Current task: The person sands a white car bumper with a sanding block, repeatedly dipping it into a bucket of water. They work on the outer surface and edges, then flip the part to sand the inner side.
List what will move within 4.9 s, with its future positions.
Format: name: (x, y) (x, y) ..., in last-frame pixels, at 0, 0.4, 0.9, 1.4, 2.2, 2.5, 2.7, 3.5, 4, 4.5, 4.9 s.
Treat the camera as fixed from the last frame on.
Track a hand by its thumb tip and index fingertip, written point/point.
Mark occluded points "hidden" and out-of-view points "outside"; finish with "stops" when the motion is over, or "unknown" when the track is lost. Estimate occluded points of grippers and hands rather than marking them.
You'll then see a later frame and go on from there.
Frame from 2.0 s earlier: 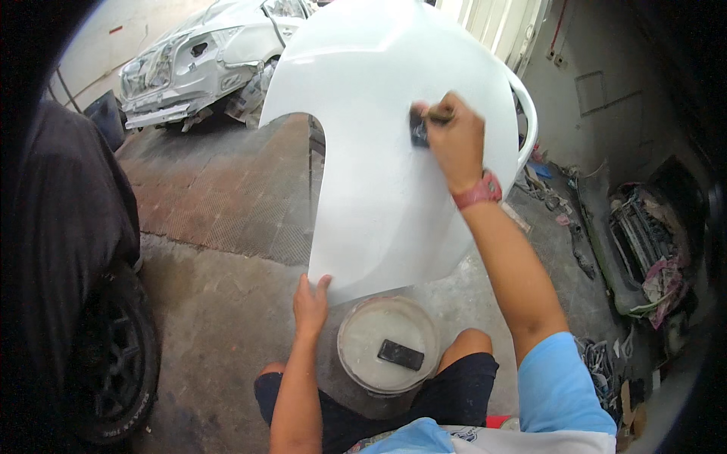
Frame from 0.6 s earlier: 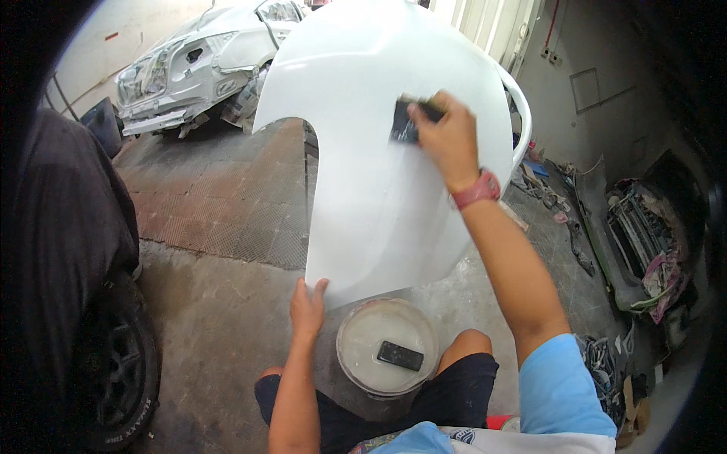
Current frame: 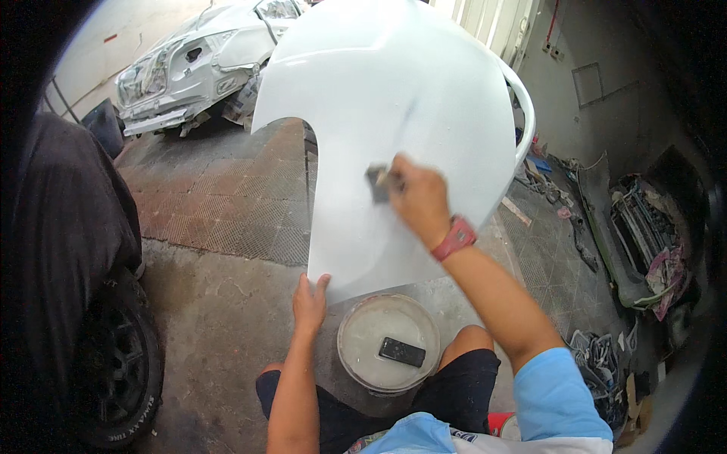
black sandpaper-wrapped sanding block: (382, 184) (377, 302) (345, 314) (374, 120) (355, 178) (357, 187) (361, 224) (384, 67) (443, 54) (472, 79) (498, 110)
left hand: (325, 275)/(314, 281) (318, 269)/(308, 268) (342, 304)/(332, 295) (401, 161)/(391, 116) (381, 222)/(363, 187) (386, 210)/(370, 171) (384, 228)/(374, 190) (406, 109)/(406, 67) (455, 91)/(465, 58) (478, 122)/(495, 88) (491, 155)/(512, 128)
right hand: (392, 185)/(398, 180) (378, 295)/(385, 290) (379, 329)/(383, 310) (445, 263)/(417, 255) (441, 266)/(414, 258) (443, 267)/(416, 259) (442, 267)/(416, 259) (441, 270)/(415, 262) (438, 271)/(413, 264) (432, 274)/(408, 265) (431, 274)/(404, 267)

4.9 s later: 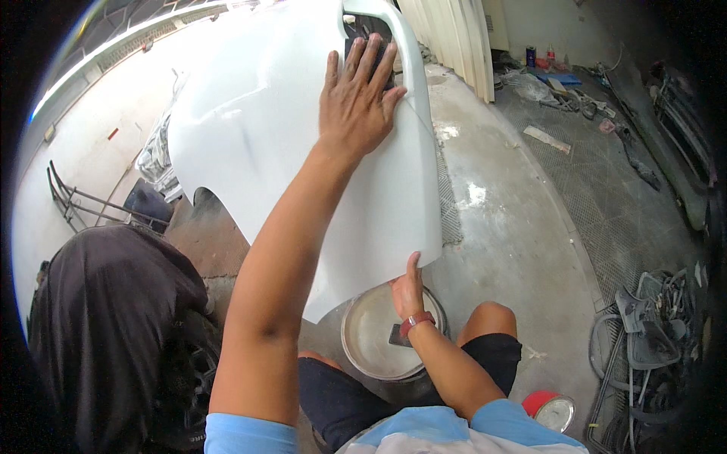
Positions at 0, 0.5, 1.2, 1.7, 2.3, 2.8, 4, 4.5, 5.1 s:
black sandpaper-wrapped sanding block: (368, 61) (319, 68) (390, 106) (298, 234) (216, 162) (203, 182) (322, 281) (309, 246) (326, 288)
left hand: (397, 112)/(398, 69) (355, 93)/(342, 52) (422, 149)/(421, 97) (330, 237)/(299, 214) (246, 152)/(203, 147) (226, 160)/(201, 181) (345, 268)/(309, 261) (339, 243)/(298, 243) (338, 271)/(311, 276)
right hand: (417, 252)/(399, 249) (421, 254)/(402, 248) (425, 253)/(406, 246) (432, 249)/(410, 244) (444, 244)/(423, 239) (444, 242)/(424, 236) (446, 239)/(427, 233) (447, 236)/(427, 230) (448, 235)/(429, 227)

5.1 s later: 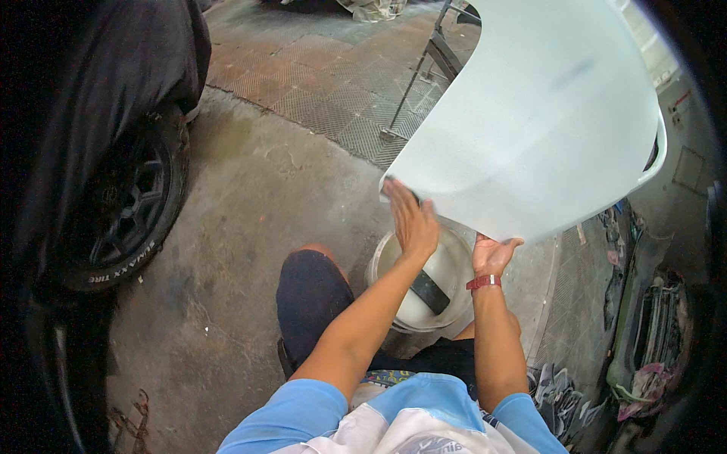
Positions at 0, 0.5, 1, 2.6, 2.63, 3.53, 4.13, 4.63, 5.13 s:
black sandpaper-wrapped sanding block: (401, 193) (381, 174) (384, 187) (658, 98) (649, 88) (395, 176) (410, 195) (479, 175) (521, 149)
left hand: (430, 188)/(391, 169) (402, 172)/(368, 169) (400, 170)/(372, 180) (369, 183)/(383, 190) (369, 184)/(384, 189) (374, 186)/(393, 187) (352, 186)/(389, 187) (367, 181)/(388, 185) (367, 180)/(381, 186)
right hand: (526, 238)/(509, 216) (526, 239)/(509, 217) (523, 239)/(504, 212) (652, 106)/(658, 95) (635, 84)/(650, 73) (410, 207)/(390, 180) (424, 227)/(399, 204) (478, 200)/(468, 170) (491, 171)/(504, 134)

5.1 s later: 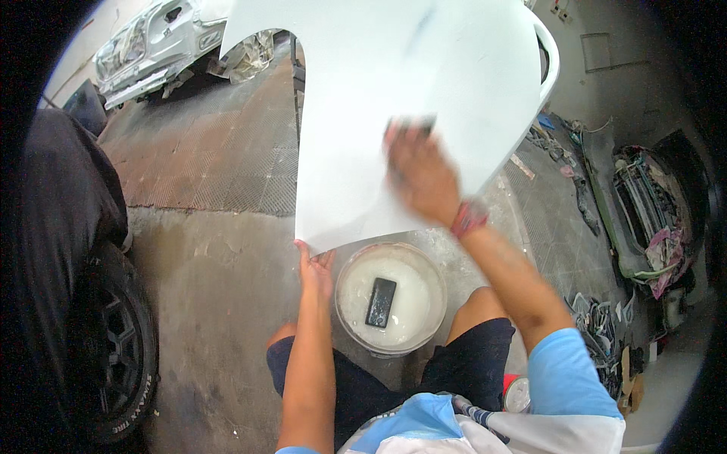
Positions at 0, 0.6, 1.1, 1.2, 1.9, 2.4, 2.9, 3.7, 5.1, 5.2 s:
black sandpaper-wrapped sanding block: (410, 137) outside (319, 14) (345, 66) (252, 47) outside outside (446, 138) (476, 149) (450, 196)
left hand: (293, 239)/(312, 236) (298, 240)/(318, 237) (302, 240)/(322, 237) (303, 240)/(322, 237) (307, 240)/(326, 238) (305, 241)/(324, 239) (298, 243)/(319, 241) (281, 249)/(298, 246) (276, 243)/(290, 245) (273, 243)/(286, 245)
right hand: (393, 174)/(385, 134) (382, 38)/outside (331, 71)/(308, 34) (343, 98)/(315, 62) (258, 59)/(230, 29) outside (434, 20)/outside (421, 127)/(464, 100) (460, 153)/(491, 157) (442, 187)/(465, 187)

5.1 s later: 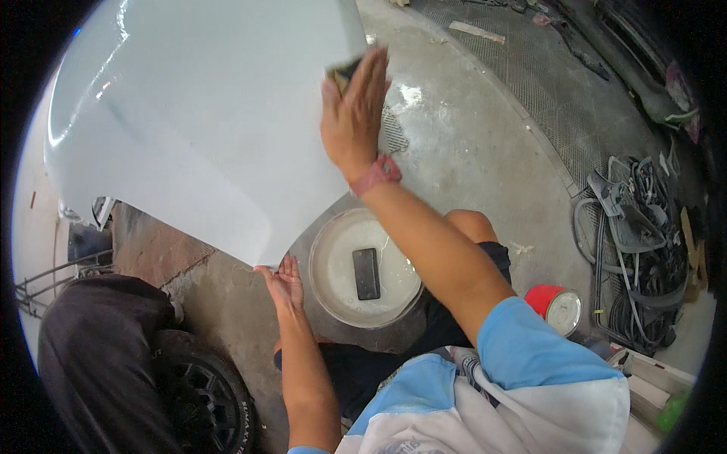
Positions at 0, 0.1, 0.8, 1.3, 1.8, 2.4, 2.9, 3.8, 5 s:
black sandpaper-wrapped sanding block: (351, 76) (366, 138) (356, 260) (353, 261) (279, 14) (298, 11) (368, 115) (358, 190) (310, 141)
left hand: (254, 266)/(273, 253) (251, 268)/(270, 255) (372, 278)/(364, 276) (330, 244)/(348, 235) (303, 37)/outside (314, 59)/(333, 25) (372, 133)/(384, 106) (354, 211)/(372, 181) (311, 134)/(324, 89)
right hand: (332, 96)/(379, 69) (347, 137)/(381, 116) (358, 262)/(361, 256) (352, 236)/(358, 215) (409, 130)/(373, 141) (415, 129)/(372, 143) (430, 131)/(372, 142) (424, 131)/(372, 145) (413, 132)/(386, 142)

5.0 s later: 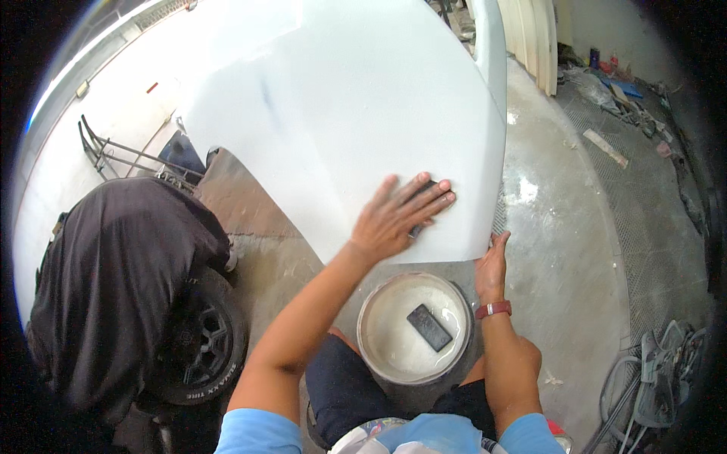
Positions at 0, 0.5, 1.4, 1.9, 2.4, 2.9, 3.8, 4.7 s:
black sandpaper-wrapped sanding block: (423, 202) (460, 165) (491, 129) (419, 224) (413, 247) (423, 247) (406, 252) (333, 199)
left hand: (427, 196)/(453, 164) (474, 186)/(499, 142) (492, 177)/(503, 144) (417, 248)/(441, 220) (423, 256)/(423, 224) (430, 251)/(421, 216) (398, 237)/(382, 252) (346, 198)/(312, 201)

